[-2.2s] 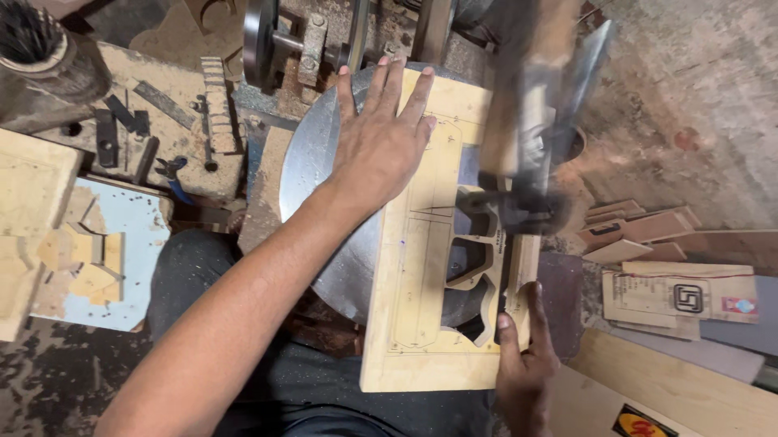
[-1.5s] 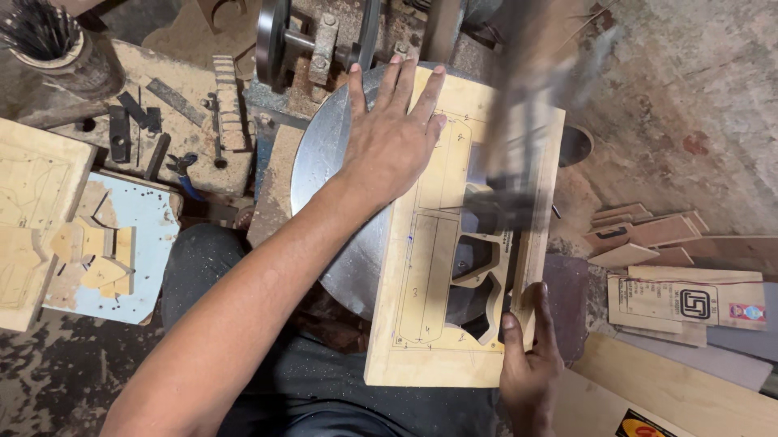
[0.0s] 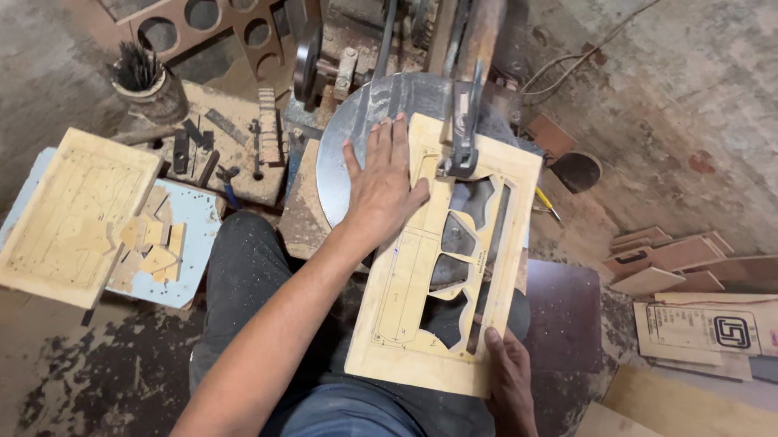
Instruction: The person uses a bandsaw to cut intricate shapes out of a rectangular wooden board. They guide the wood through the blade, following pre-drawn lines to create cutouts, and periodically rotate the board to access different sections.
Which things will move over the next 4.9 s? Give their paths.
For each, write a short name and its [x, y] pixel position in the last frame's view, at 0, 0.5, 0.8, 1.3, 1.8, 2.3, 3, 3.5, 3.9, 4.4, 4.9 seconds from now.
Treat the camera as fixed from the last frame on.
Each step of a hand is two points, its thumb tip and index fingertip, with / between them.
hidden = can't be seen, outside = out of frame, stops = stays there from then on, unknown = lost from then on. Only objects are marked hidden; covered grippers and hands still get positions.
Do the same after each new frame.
rectangular plywood board with cutouts: [445, 256] [450, 239] [467, 242] [425, 224] [438, 178] [451, 156] [430, 121] [432, 124] [430, 123] [419, 123] [377, 127]
small plywood cutout block: [425, 170] [399, 163] [383, 159] [146, 256] [180, 221] [180, 221] [180, 221] [180, 221] [180, 221] [180, 221] hidden
left hand: [426, 185]/[397, 116] [395, 172]/[381, 135] [363, 169]/[357, 149] [190, 250]/[171, 242] [487, 314]/[466, 254] [439, 211]/[458, 179] [417, 236]/[430, 180] [394, 252]/[421, 183] [397, 256]/[421, 183] [410, 258]/[426, 180] [470, 169]/[485, 126]
right hand: [492, 331]/[476, 318] [496, 324]/[480, 319] [480, 312]/[466, 306] [399, 310]/[384, 307] [456, 242]/[434, 235] [537, 255]/[539, 241] [477, 207]/[503, 184] [480, 208]/[503, 185] [484, 204]/[499, 190] [483, 201]/[500, 189] [484, 202]/[498, 181]

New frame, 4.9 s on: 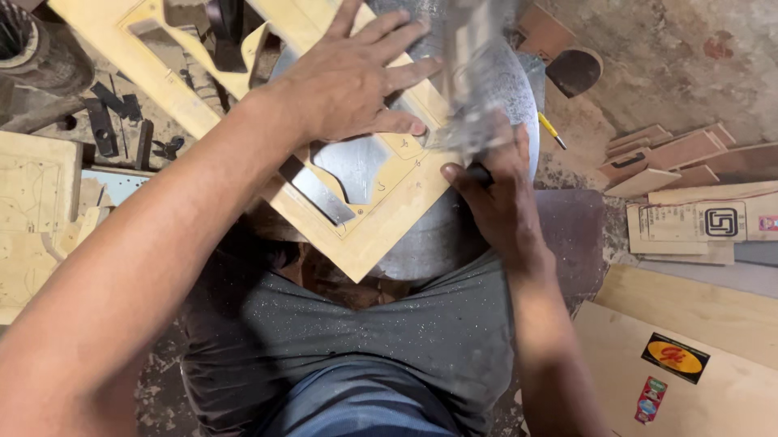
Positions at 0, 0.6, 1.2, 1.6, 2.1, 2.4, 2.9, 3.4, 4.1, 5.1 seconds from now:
rectangular plywood board with cutouts: [286, 91] [270, 131] [284, 178] [307, 213] [304, 220] [307, 225] [317, 220] [328, 212] [341, 221] [397, 242]
left hand: [422, 132]/[438, 61] [421, 142]/[440, 90] [425, 144]/[434, 90] [424, 147]/[440, 95] [423, 145]/[437, 91] [423, 144]/[437, 90] [424, 139]/[433, 87] [429, 141]/[434, 81] [426, 137]/[425, 77] [427, 149]/[441, 111]
right hand: [446, 173]/[462, 140] [436, 197]/[462, 152] [462, 220]/[474, 186] [485, 206]/[486, 180] [485, 209]/[485, 182] [487, 208]/[486, 180] [489, 197]/[490, 170] [489, 192]/[485, 167] [494, 183]/[493, 162] [435, 346]/[431, 313]

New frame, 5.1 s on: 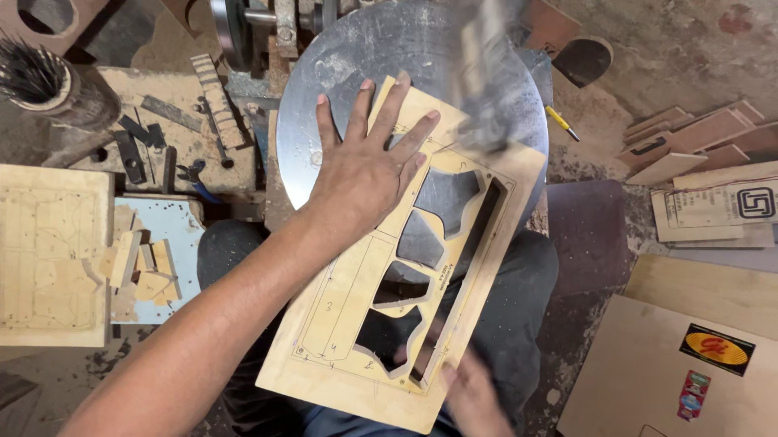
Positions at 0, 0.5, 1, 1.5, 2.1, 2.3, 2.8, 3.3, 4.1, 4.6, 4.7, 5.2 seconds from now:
rectangular plywood board with cutouts: [404, 252] [430, 251] [450, 248] [453, 241] [449, 244] [449, 240] [452, 234] [449, 231] [452, 231] [446, 229] stops
left hand: [423, 159]/[434, 119] [422, 162]/[423, 115] [424, 162]/[416, 111] [422, 161]/[416, 111] [420, 161]/[416, 112] [419, 159]/[415, 109] [419, 155]/[413, 105] [417, 151]/[412, 101] [419, 146]/[413, 97] [418, 144]/[414, 93] stops
right hand: [452, 353]/[445, 319] [485, 355]/[506, 322] [522, 327]/[543, 293] [522, 319]/[544, 286] [516, 323]/[537, 289] [517, 320]/[539, 286] [522, 315]/[543, 280] [520, 311]/[543, 277] [523, 307]/[545, 271] stops

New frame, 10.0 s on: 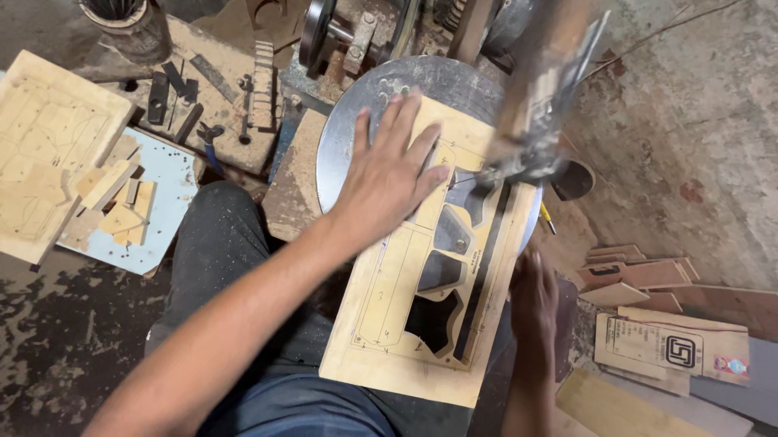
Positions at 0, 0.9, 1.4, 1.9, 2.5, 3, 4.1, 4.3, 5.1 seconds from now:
rectangular plywood board with cutouts: [430, 252] [441, 259] [453, 239] [447, 254] [471, 265] [521, 169] [501, 121] [496, 121] [489, 117]
long plywood cutout strip: hidden [407, 212] [247, 183] [124, 201] stops
left hand: [447, 174]/[439, 132] [442, 215]/[414, 188] [259, 195]/[265, 192] [154, 203]/[122, 187] [264, 146]/[252, 109] [452, 239]/[442, 173] [426, 235]/[456, 171] [428, 229]/[458, 167] [426, 226]/[456, 164]
right hand: [532, 258]/[516, 260] [482, 331]/[485, 302] [490, 311]/[486, 292] [462, 347]/[446, 335] [551, 308]/[551, 296] [582, 242]/[590, 229] [455, 221]/[499, 188] [449, 221]/[492, 190] [449, 218]/[493, 188]

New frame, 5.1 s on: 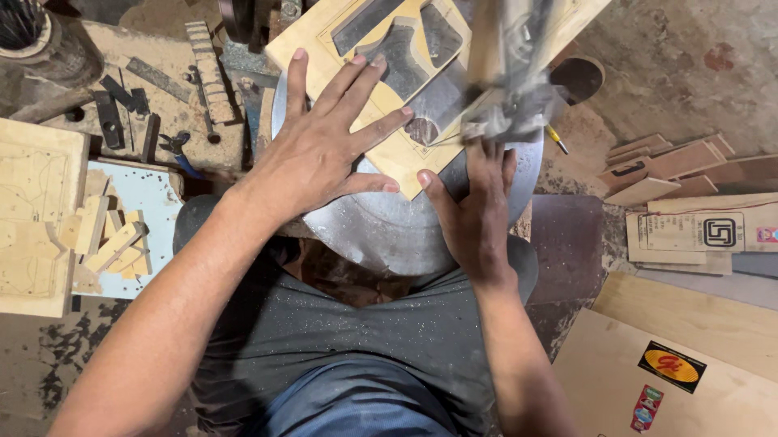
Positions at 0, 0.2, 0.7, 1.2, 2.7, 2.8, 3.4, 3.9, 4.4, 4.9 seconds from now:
rectangular plywood board with cutouts: [432, 42] [433, 42] [438, 48] [400, 42] [344, 42] [345, 43] [311, 93] [273, 168] [283, 204] [279, 199]
left hand: [395, 195]/[409, 114] [392, 195]/[409, 111] [383, 194]/[408, 114] [393, 198]/[395, 116] [400, 196]/[383, 128] [402, 196]/[383, 128] unknown
right hand: [420, 177]/[462, 128] [419, 176]/[464, 129] [415, 178]/[467, 135] [425, 172]/[454, 134] [430, 161]/[444, 123] [429, 162]/[444, 123] [437, 168]/[442, 126] [453, 160]/[448, 137] [456, 147]/[454, 149] [458, 139]/[444, 131]

